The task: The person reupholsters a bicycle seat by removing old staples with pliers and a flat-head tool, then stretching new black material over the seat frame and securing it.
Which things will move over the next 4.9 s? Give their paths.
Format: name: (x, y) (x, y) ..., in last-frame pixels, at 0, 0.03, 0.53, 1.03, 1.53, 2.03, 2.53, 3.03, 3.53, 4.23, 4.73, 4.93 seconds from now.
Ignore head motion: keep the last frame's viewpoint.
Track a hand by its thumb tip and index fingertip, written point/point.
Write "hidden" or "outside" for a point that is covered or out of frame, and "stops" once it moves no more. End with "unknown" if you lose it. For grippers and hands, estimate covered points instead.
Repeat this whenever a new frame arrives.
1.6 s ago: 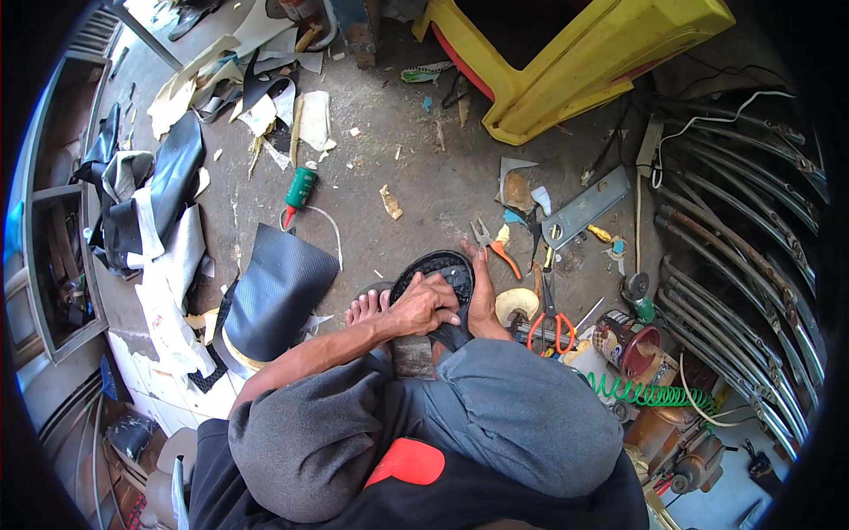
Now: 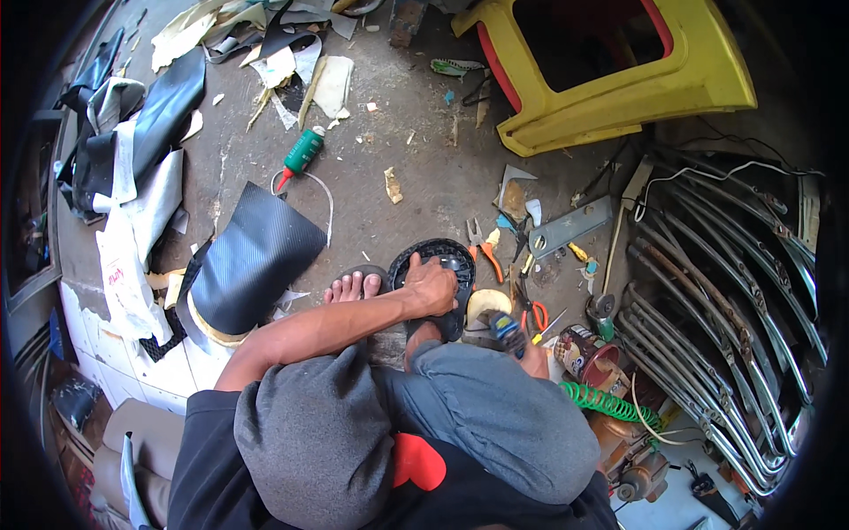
black bicycle seat: (432, 278) (429, 279) (433, 277) (433, 278) (432, 278) (430, 277) (435, 249) (439, 219) (388, 215) (396, 214) (411, 191) (399, 197)
blue pneumatic staple gun: (505, 331) (511, 328) (488, 303) (482, 327) (474, 342) (489, 346) hidden hidden hidden hidden hidden hidden
left hand: (449, 307)/(443, 295) (449, 307)/(442, 294) (448, 302)/(444, 292) (448, 302)/(444, 292) (449, 305)/(444, 290) (444, 305)/(439, 293) (411, 282)/(427, 259) (366, 192)/(390, 177) (332, 162)/(372, 167) (326, 151)/(357, 173) (350, 172)/(366, 155) (352, 190)/(355, 171)
right hand: (502, 352)/(513, 328) (504, 351)/(514, 326) (497, 323)/(497, 308) (496, 344)/(496, 320) (490, 357)/(484, 329) (504, 363)/(493, 337) (490, 371)/(501, 352) (483, 198)/(487, 174) (444, 178)/(467, 137) (430, 190)/(447, 162) (376, 251)/(377, 207) (514, 219)/(514, 217)

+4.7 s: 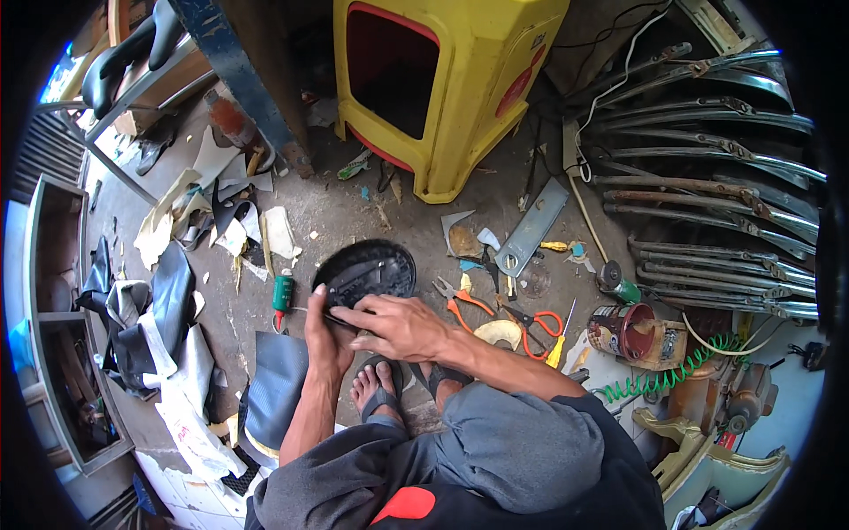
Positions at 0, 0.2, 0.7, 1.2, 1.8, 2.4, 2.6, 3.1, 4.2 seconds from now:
black bicycle seat: (367, 284) (376, 289) (379, 300) (385, 296) (388, 297) (399, 338) (400, 338) (401, 342) (391, 343)
yellow utility knife: (511, 285) (514, 286) (523, 288) (463, 286) (434, 281) (409, 309) (406, 307) (408, 307) (413, 315)
left hand: (317, 292)/(328, 272) (335, 302)/(333, 286) (349, 312)/(323, 294) (406, 280)/(400, 274) (352, 298)/(344, 282) (377, 302)/(386, 299) (382, 297)/(379, 298) (381, 298)/(377, 299) (362, 311)/(363, 297)
right hand: (357, 342)/(341, 310) (474, 256)/(477, 254) (518, 296)/(533, 281) (468, 301)/(468, 291) (437, 289)/(435, 262) (431, 325)/(408, 304) (427, 321)/(405, 302) (433, 322)/(408, 301) (437, 328)/(413, 310)

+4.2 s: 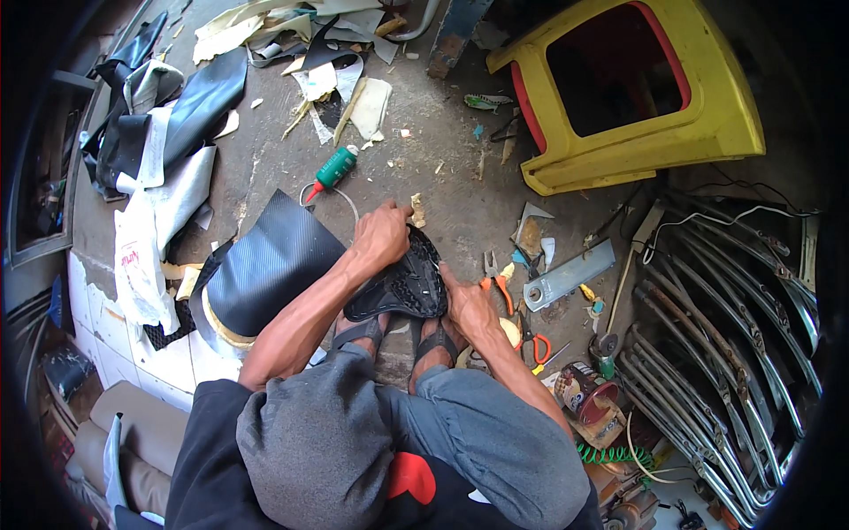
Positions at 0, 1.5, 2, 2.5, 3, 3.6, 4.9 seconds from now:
black bicycle seat: (405, 281) (407, 280) (409, 281) (412, 286) (415, 274) (420, 276) (426, 254)
yellow utility knife: (439, 268) (424, 253) (436, 265) (436, 263) (442, 249) (450, 265) (463, 268)
left hand: (398, 235)/(405, 221) (400, 253)/(406, 244) (404, 258)/(409, 250) (414, 261)/(415, 250) (415, 246)/(413, 234) (411, 254)/(409, 247) (405, 232)/(399, 226)
right hand: (455, 294)/(443, 263) (440, 282)/(426, 249) (446, 296)/(439, 264) (446, 292)/(440, 261) (456, 280)/(443, 245) (463, 301)/(452, 262) (461, 286)/(470, 262)

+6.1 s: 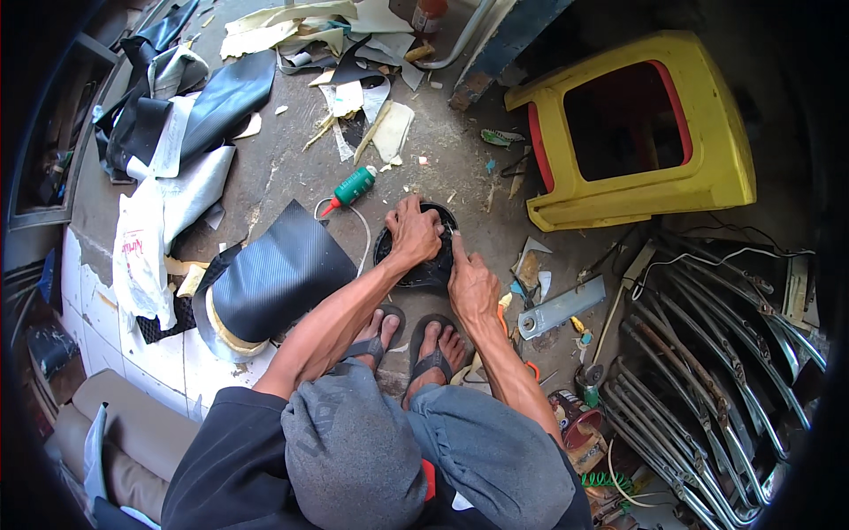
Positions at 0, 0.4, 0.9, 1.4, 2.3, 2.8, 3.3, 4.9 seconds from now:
yellow utility knife: (454, 235) (451, 232) (453, 236) (451, 237) (459, 257) (458, 262) (449, 273) (442, 290)
left hand: (439, 232)/(436, 221) (439, 234)/(439, 221) (437, 232)/(437, 222) (436, 234)/(437, 225) (441, 260)/(444, 245) (440, 261)/(439, 255) (430, 255)/(431, 245) (431, 286)/(431, 276)
right hand: (457, 264)/(457, 234) (458, 266)/(457, 234) (452, 264)/(458, 235) (454, 271)/(455, 236) (461, 285)/(469, 256) (450, 287)/(464, 258) (442, 301)/(455, 273) (442, 312)/(449, 282)

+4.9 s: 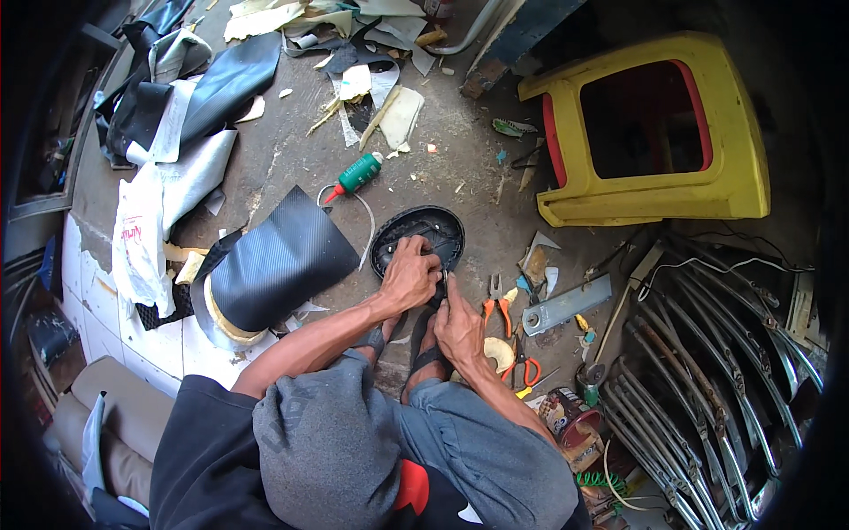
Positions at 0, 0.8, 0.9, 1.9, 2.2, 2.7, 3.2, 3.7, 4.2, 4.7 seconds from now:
black bicycle seat: (419, 249) (419, 248) (419, 246) (421, 252) (419, 250) (421, 251) (421, 250) (417, 261) (433, 264) (440, 266)
yellow utility knife: (446, 282) (446, 277) (446, 278) (450, 298) (449, 300) (449, 303) (443, 307) (478, 293) (515, 289) (492, 262)
left hand: (434, 277)/(434, 267) (433, 278)/(436, 270) (433, 278)/(436, 270) (434, 267)/(430, 264) (436, 260)/(433, 262) (429, 249)/(429, 253) (415, 226)/(417, 231) (441, 220)/(451, 201) (392, 251)/(385, 242) (467, 232)/(471, 222)
right hand: (444, 304)/(453, 274) (447, 312)/(450, 278) (448, 313)/(451, 278) (450, 321)/(453, 295) (447, 320)/(452, 297) (448, 321)/(454, 299) (441, 326)/(448, 302) (474, 310)/(479, 282) (507, 302)/(521, 277) (486, 267)/(497, 241)

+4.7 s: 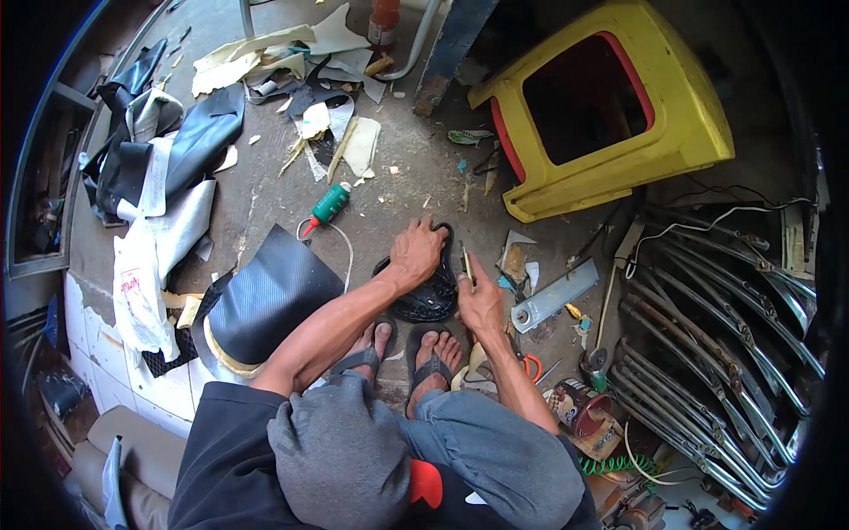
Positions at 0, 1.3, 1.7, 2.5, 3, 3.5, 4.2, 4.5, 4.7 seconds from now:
yellow utility knife: (468, 268) (442, 243) (445, 253) (457, 262) (447, 259) (440, 259) (439, 269) (440, 272) (441, 276)
left hand: (442, 244)/(445, 234) (442, 251)/(435, 243) (440, 253)/(437, 243) (438, 256)/(438, 245) (424, 258)/(426, 251) (424, 260)/(426, 256) stops
right hand: (464, 273)/(471, 247) (436, 280)/(448, 253) (438, 282)/(449, 255) (457, 282)/(465, 253) (442, 279)/(451, 253) (436, 279)/(447, 256) (434, 290)/(447, 266) (436, 296)/(447, 269) (436, 303)/(447, 273)

